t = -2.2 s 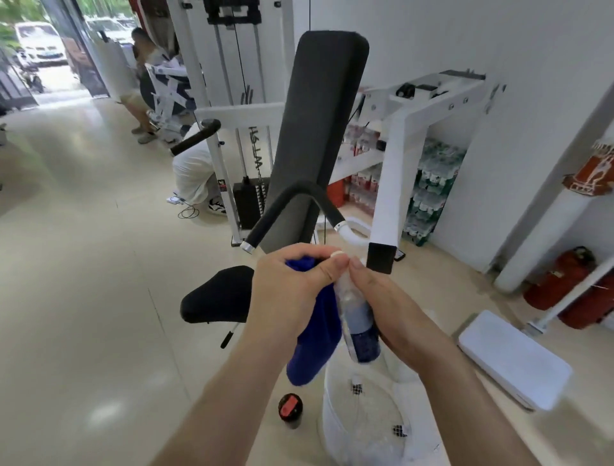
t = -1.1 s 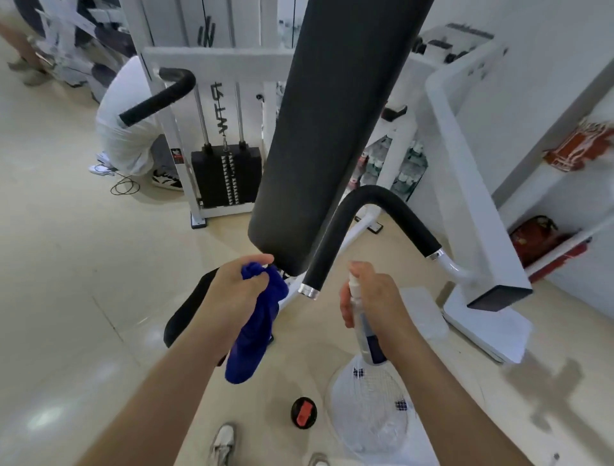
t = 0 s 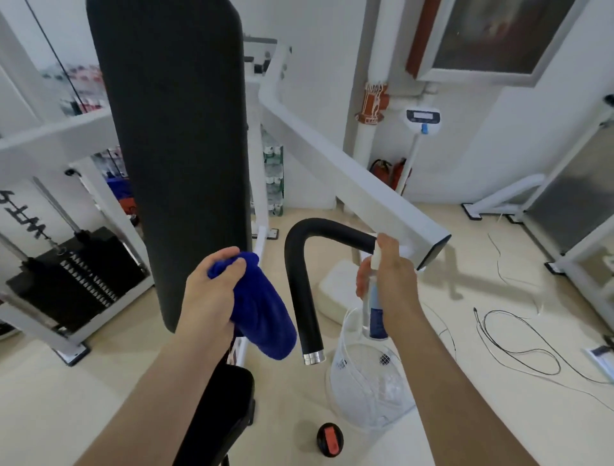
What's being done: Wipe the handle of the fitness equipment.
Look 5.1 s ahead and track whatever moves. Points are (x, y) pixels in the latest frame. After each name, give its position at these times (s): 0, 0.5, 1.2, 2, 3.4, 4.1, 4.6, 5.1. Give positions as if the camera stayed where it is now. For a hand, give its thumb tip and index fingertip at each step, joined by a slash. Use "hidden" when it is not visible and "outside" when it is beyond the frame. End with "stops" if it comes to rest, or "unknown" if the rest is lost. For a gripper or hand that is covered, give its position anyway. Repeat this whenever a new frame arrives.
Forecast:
blue towel: (257, 306) (360, 180) (355, 261) (322, 246) (275, 303) (311, 286) (331, 241) (361, 250)
small clear spray bottle with blue label: (375, 296) (386, 295) (401, 274) (373, 286) (342, 324) (359, 337) (348, 294) (404, 276)
left hand: (240, 260)/(233, 245) (378, 177)/(390, 165) (369, 252)/(361, 245) (332, 240)/(322, 232) (266, 283)/(272, 274) (328, 299)/(288, 255) (337, 243)/(351, 213) (371, 239)/(368, 225)
right hand: (381, 236)/(364, 271) (390, 234)/(372, 261) (398, 220)/(383, 245) (363, 234)/(352, 265) (322, 269)/(323, 314) (332, 291)/(338, 317) (329, 255)/(333, 280) (384, 240)/(388, 267)

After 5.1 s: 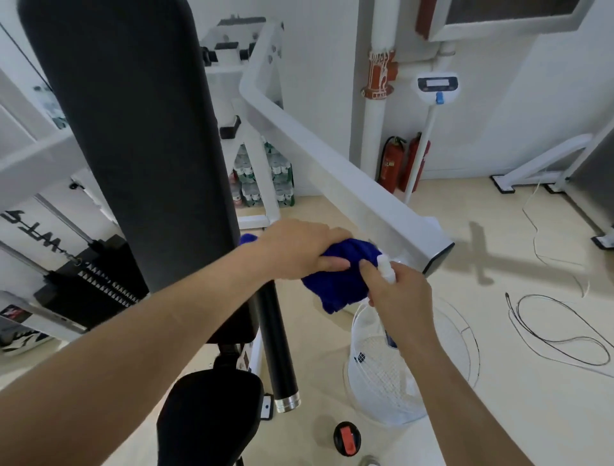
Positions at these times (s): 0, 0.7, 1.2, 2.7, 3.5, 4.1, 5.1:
blue towel: (341, 271) (269, 197) (274, 199) (322, 282) (271, 333) (231, 441) outside
small clear spray bottle with blue label: (390, 303) (357, 172) (369, 172) (406, 282) (315, 362) (256, 448) outside
left hand: (351, 259)/(351, 238) (268, 215)/(258, 208) (271, 162)/(259, 181) (361, 262)/(345, 262) (299, 336)/(291, 327) (233, 394)/(242, 401) outside
right hand: (365, 260)/(373, 291) (326, 146)/(325, 151) (336, 149)/(336, 146) (368, 269)/(366, 273) (283, 323)/(277, 322) (253, 340)/(231, 410) outside

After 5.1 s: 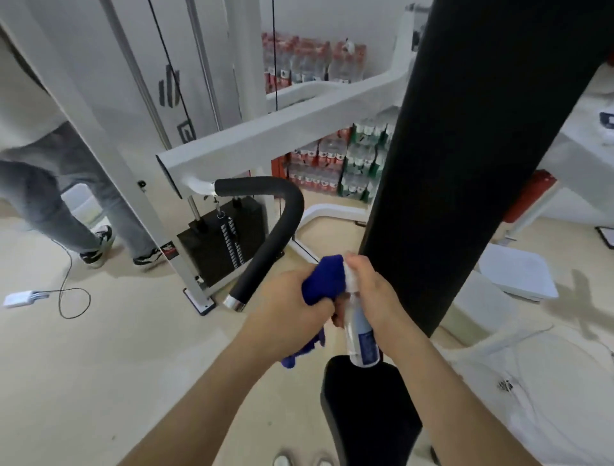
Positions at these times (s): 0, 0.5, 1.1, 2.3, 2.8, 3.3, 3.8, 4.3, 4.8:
blue towel: (317, 298) (157, 268) (187, 265) (154, 210) (133, 136) (229, 181) (207, 144) (217, 118) (238, 141)
small clear spray bottle with blue label: (359, 322) (273, 332) (262, 291) (207, 231) (205, 248) (272, 280) (260, 240) (267, 124) (291, 150)
left hand: (325, 296)/(328, 290) (131, 227)/(146, 237) (187, 246)/(196, 239) (161, 195)/(163, 188) (140, 106)/(139, 108) (242, 186)/(248, 179) (211, 92)/(225, 120) (233, 52)/(237, 96) (224, 111)/(253, 99)
right hand: (342, 252)/(331, 297) (264, 274)/(256, 316) (277, 229)/(254, 270) (175, 190)/(191, 223) (230, 199)/(202, 225) (295, 222)/(270, 251) (274, 169)/(253, 205) (244, 95)/(245, 117) (269, 120)/(271, 99)

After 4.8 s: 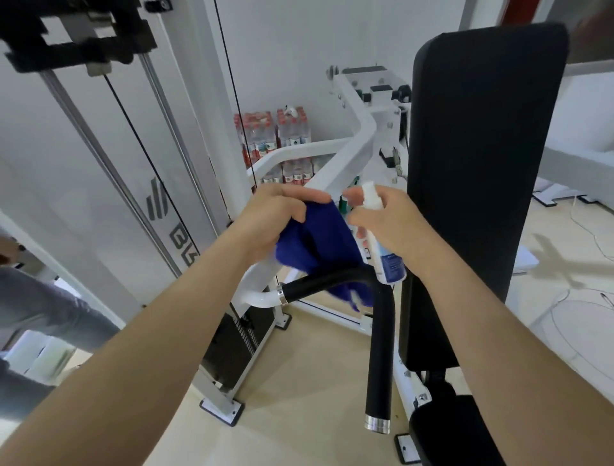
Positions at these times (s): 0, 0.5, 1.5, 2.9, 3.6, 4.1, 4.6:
blue towel: (321, 245) (307, 262) (327, 293) (379, 380) (363, 396) (376, 376) (383, 279)
small clear spray bottle with blue label: (382, 238) (368, 229) (398, 280) (422, 394) (438, 362) (431, 337) (464, 210)
left hand: (296, 221)/(327, 202) (279, 247)/(293, 229) (306, 294)/(295, 281) (355, 416)/(400, 402) (319, 372)/(352, 338) (377, 329)/(369, 328) (333, 222)/(336, 220)
right hand: (349, 217)/(340, 196) (329, 227)/(331, 221) (354, 283)/(360, 268) (370, 350)/(379, 347) (397, 330)/(403, 333) (385, 316)/(384, 298) (423, 201)/(432, 200)

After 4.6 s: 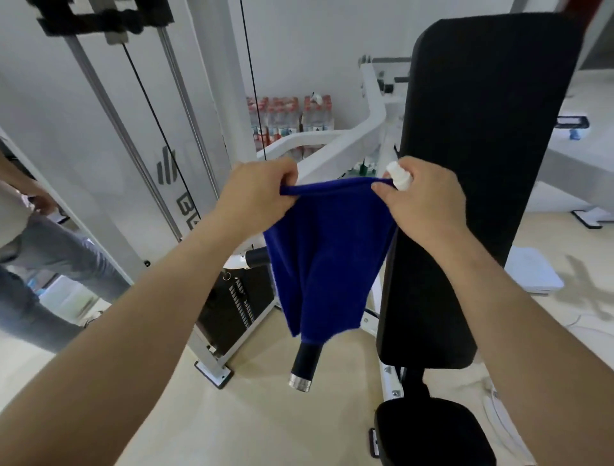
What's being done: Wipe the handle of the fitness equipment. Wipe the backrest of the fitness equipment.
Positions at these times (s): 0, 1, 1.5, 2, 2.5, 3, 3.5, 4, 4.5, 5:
blue towel: (326, 252) (332, 290) (321, 284) (302, 282) (295, 274) (330, 255) (331, 271) (305, 382) (438, 456) (543, 267)
small clear spray bottle with blue label: (413, 194) (367, 282) (361, 255) (331, 242) (352, 305) (403, 329) (392, 348) (416, 450) outside (570, 250)
left hand: (288, 192)/(289, 189) (328, 280)/(328, 301) (318, 272)/(326, 221) (285, 261)/(296, 237) (311, 250)/(310, 232) (364, 306)/(353, 316) (339, 297)/(316, 260) (300, 393)/(289, 373) (467, 413)/(440, 392) (578, 209)/(581, 207)
right hand: (373, 182)/(383, 182) (330, 255)/(338, 260) (316, 245)/(324, 241) (293, 242)/(310, 231) (316, 263)/(325, 276) (384, 289)/(380, 305) (373, 293)/(369, 322) (394, 375)/(386, 418) (476, 376)/(472, 437) (555, 167)/(535, 210)

